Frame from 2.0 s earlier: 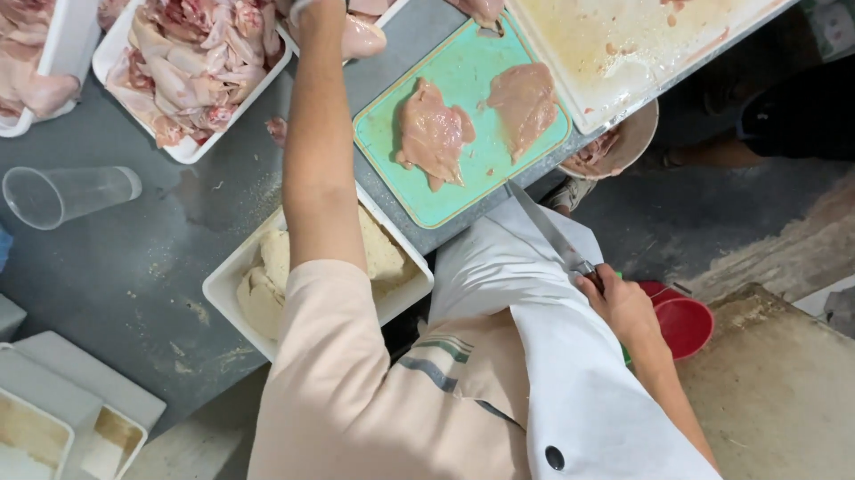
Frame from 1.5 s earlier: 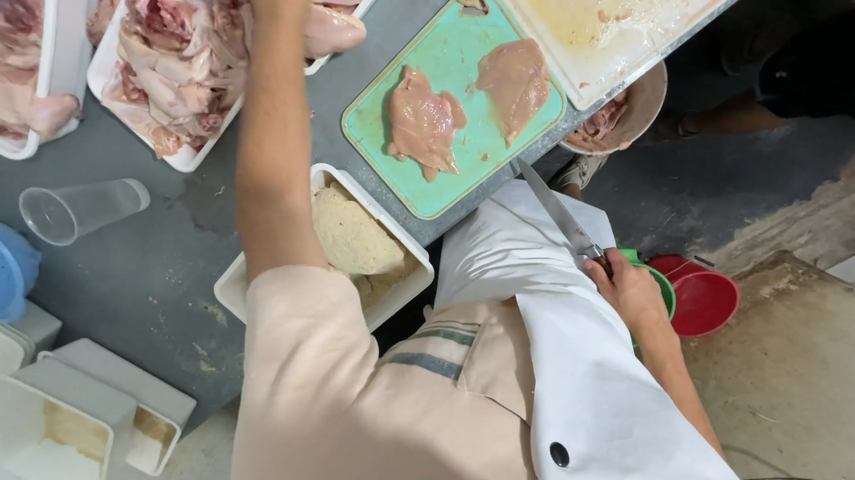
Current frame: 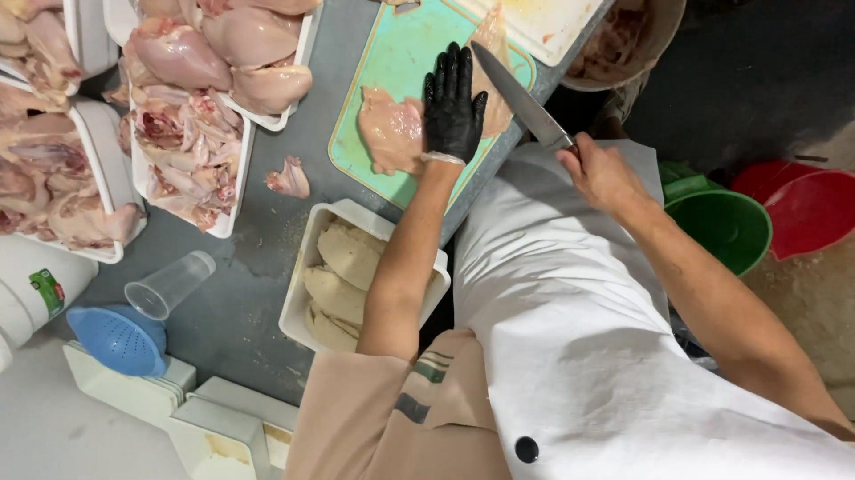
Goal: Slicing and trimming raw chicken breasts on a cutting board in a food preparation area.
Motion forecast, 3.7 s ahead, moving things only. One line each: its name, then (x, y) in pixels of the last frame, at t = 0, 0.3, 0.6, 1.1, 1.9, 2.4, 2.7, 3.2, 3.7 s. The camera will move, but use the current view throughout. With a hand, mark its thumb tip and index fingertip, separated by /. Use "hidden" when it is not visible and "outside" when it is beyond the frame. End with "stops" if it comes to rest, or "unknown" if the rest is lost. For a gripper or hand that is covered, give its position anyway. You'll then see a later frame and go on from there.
large kitchen knife: (533, 113) (502, 101) (509, 115) (498, 115) (506, 153) (535, 191) (481, 119) (532, 183) (592, 184)
left hand: (482, 95)/(466, 55) (490, 94)/(463, 57) (490, 94)/(460, 56) (493, 94)/(458, 56) (501, 107)/(448, 66) (428, 85)/(423, 82) (426, 84)/(423, 84) (426, 73)/(424, 76) (495, 76)/(491, 46)
right hand: (560, 154)/(579, 164) (523, 137)/(536, 148) (525, 154)/(536, 166) (512, 147)/(525, 161) (513, 178)/(532, 182) (559, 224)/(582, 229) (501, 161)/(523, 164) (557, 221)/(578, 224) (628, 216)/(655, 217)

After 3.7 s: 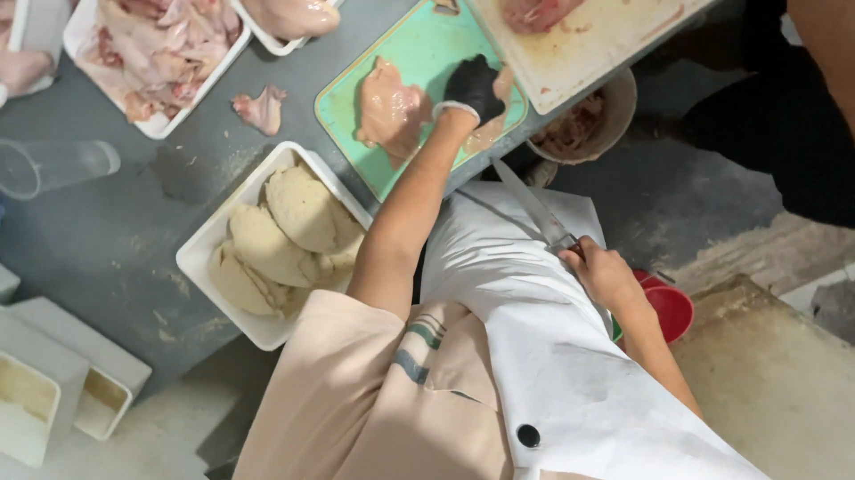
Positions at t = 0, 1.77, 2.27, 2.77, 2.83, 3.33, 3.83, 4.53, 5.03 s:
large kitchen knife: (542, 219) (488, 244) (460, 272) (485, 259) (499, 248) (562, 211) (564, 232) (534, 169) (562, 176)
pile of raw chicken slices: (391, 111) hidden (313, 443) hidden hidden hidden hidden hidden hidden
thin raw chicken cutlet: (492, 109) hidden (326, 434) hidden hidden hidden hidden hidden hidden
raw chicken breast: hidden hidden hidden hidden hidden hidden hidden outside (457, 61)
right hand: (561, 253)/(579, 262) (518, 269)/(545, 258) (477, 301)/(502, 299) (502, 299)/(526, 298) (518, 289)/(536, 293) (581, 242)/(614, 246) (572, 262)/(589, 262) (555, 210)/(568, 214) (589, 213)/(602, 202)

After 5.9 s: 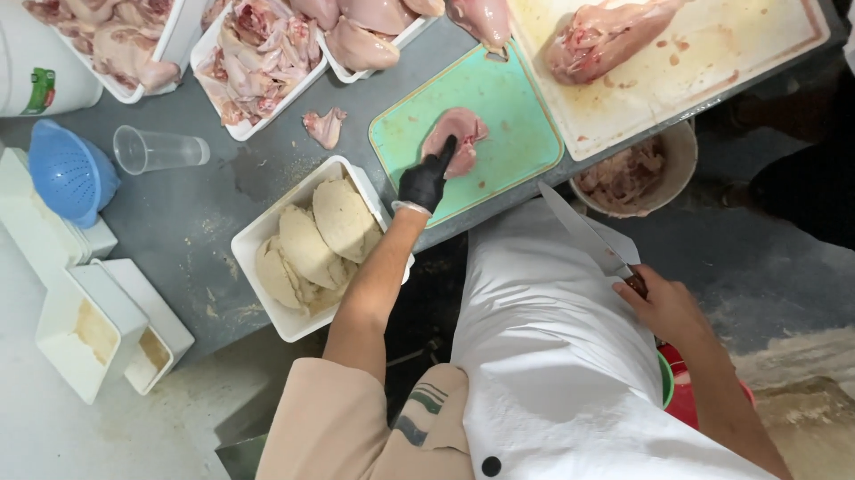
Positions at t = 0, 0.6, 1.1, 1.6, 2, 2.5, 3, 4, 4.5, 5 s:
large kitchen knife: (593, 243) (581, 229) (519, 167) (520, 179) (475, 156) (478, 190) (555, 231) (552, 163) (538, 157) (538, 181)
raw chicken breast: (454, 140) (469, 144) (468, 146) (466, 139) (472, 131) (467, 134) (467, 127) (424, 141) stops
small chicken tenderloin strip: hidden hidden hidden hidden hidden (441, 162) (451, 130) (507, 123) (511, 117) (514, 112)
left hand: (436, 172)/(454, 140) (475, 141)/(468, 135) (467, 142)/(456, 130) (463, 142)/(462, 132) (472, 150)/(474, 140) (444, 145)/(440, 137) (501, 139)/(469, 87) (501, 131)/(496, 103) (518, 125)/(505, 93) (520, 123)/(502, 89)
right hand: (618, 285)/(629, 283) (606, 266)/(617, 273) (545, 190)/(557, 208) (544, 200)/(568, 215) (490, 169)/(506, 176) (500, 205)/(516, 205) (585, 258)/(603, 269) (571, 200)/(580, 211) (545, 187)/(555, 202) (553, 219)/(567, 233)

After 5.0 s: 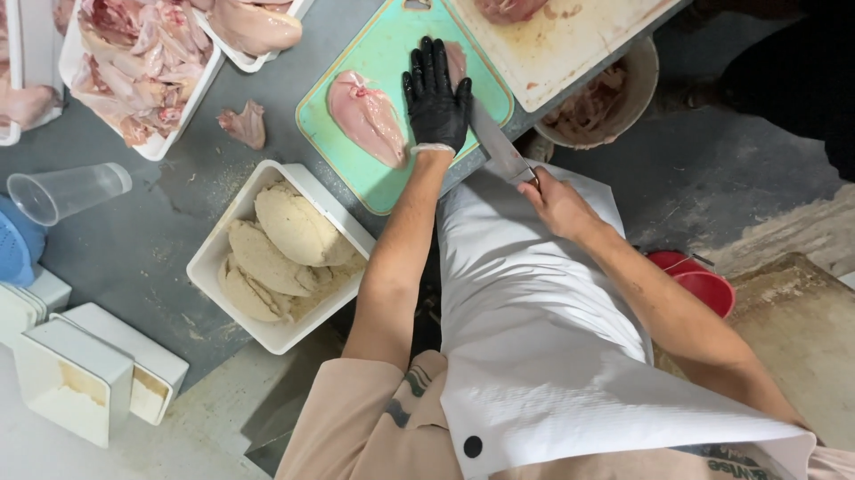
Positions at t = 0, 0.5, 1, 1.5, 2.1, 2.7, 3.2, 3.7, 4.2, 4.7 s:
large kitchen knife: (497, 144) (534, 185) (515, 182) (515, 121) (483, 78) (495, 121) (490, 135) (474, 143) (493, 207) (496, 169)
raw chicken breast: (366, 117) (366, 117) (374, 121) (447, 93) (459, 98) (465, 90) (470, 89) (470, 89) (463, 95) (446, 107)
small chicken tenderloin strip: (456, 67) (451, 77) (327, 148) stops
left hand: (465, 77)/(436, 43) (454, 74)/(429, 59) (355, 103)/(330, 84) (448, 98)/(442, 62) (466, 95)/(453, 58) (475, 98)/(465, 58) (476, 97)/(460, 55) (475, 94)/(462, 52) (471, 94)/(459, 49) (372, 89)/(366, 82)
right hand: (520, 184)/(537, 194) (565, 225)/(581, 224) (549, 219)/(565, 223) (544, 162)/(563, 175) (497, 109)/(514, 127) (516, 147)/(536, 157) (514, 158)/(532, 166) (487, 164)/(506, 161) (522, 227)/(533, 239) (527, 206)/(547, 216)

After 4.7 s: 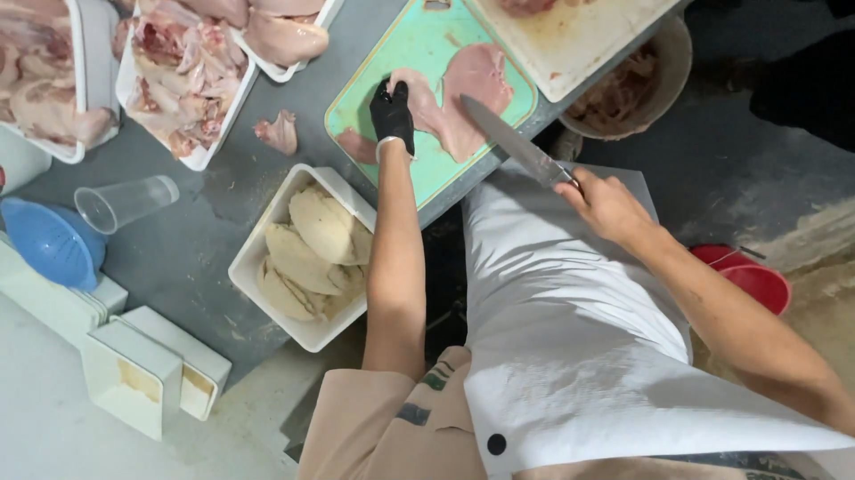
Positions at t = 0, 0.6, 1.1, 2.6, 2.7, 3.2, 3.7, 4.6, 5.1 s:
large kitchen knife: (526, 152) (484, 178) (546, 126) (529, 121) (522, 115) (511, 151) (524, 205) (502, 170) (462, 130)
raw chicken breast: (473, 96) (474, 98) (474, 98) (498, 81) (497, 78) (500, 84) (488, 95) (479, 94) (479, 94)
small tapered chicken slice: (418, 101) (397, 141) (359, 133) (370, 138) stops
left hand: (400, 83)/(393, 77) (370, 135)/(362, 132) (417, 133)/(391, 105) (505, 89)/(496, 46) (506, 87)/(495, 44) (523, 104)/(496, 49) (467, 74)/(473, 45) (393, 100)/(400, 90) (395, 126)/(390, 115)
right hand: (560, 188)/(581, 197) (510, 205)/(527, 208) (572, 167)/(586, 183) (556, 146)/(576, 153) (541, 135)/(563, 142) (531, 174)/(549, 184) (560, 231)/(577, 229) (527, 203)/(546, 209) (481, 157)/(504, 156)

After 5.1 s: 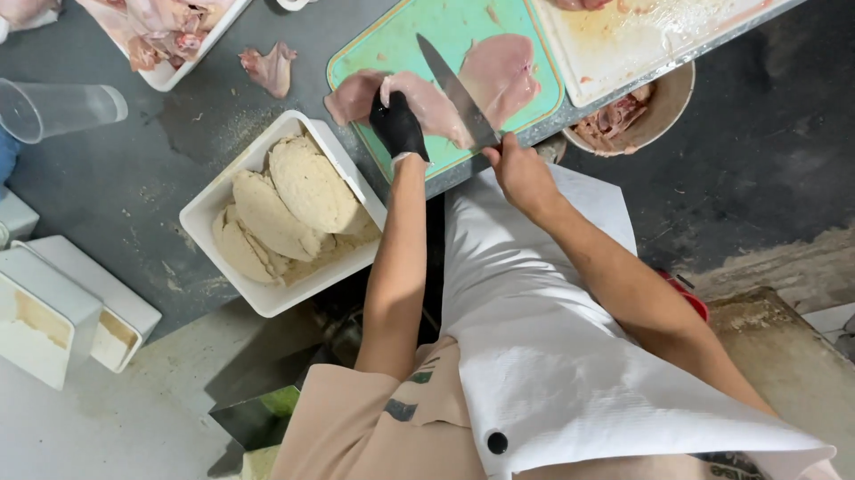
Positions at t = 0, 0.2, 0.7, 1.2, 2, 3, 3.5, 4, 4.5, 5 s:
large kitchen knife: (470, 115) (490, 159) (521, 194) (604, 182) (573, 144) (516, 118) (513, 139) (509, 146) (529, 178) (491, 137)
raw chicken breast: (500, 79) (500, 79) (500, 79) (495, 101) (495, 81) (501, 70) stops
broad raw chicken slice: (427, 107) (418, 110) (314, 95) (373, 86) stops
left hand: (399, 93)/(395, 80) (389, 98)/(385, 86) (316, 108)/(303, 88) (503, 76)/(514, 62) (482, 128)/(462, 94) (505, 91)/(473, 50) (507, 91)/(472, 48) (527, 110)/(470, 49) (450, 84)/(438, 83) (445, 85)/(433, 84)
right hand: (485, 148)/(506, 151) (511, 193)/(529, 196) (552, 222)/(567, 229) (625, 232)/(646, 252) (594, 192)/(609, 186) (536, 155)/(550, 175) (529, 166)/(543, 181) (524, 175)/(537, 182) (555, 220)/(575, 223) (508, 176)/(525, 183)

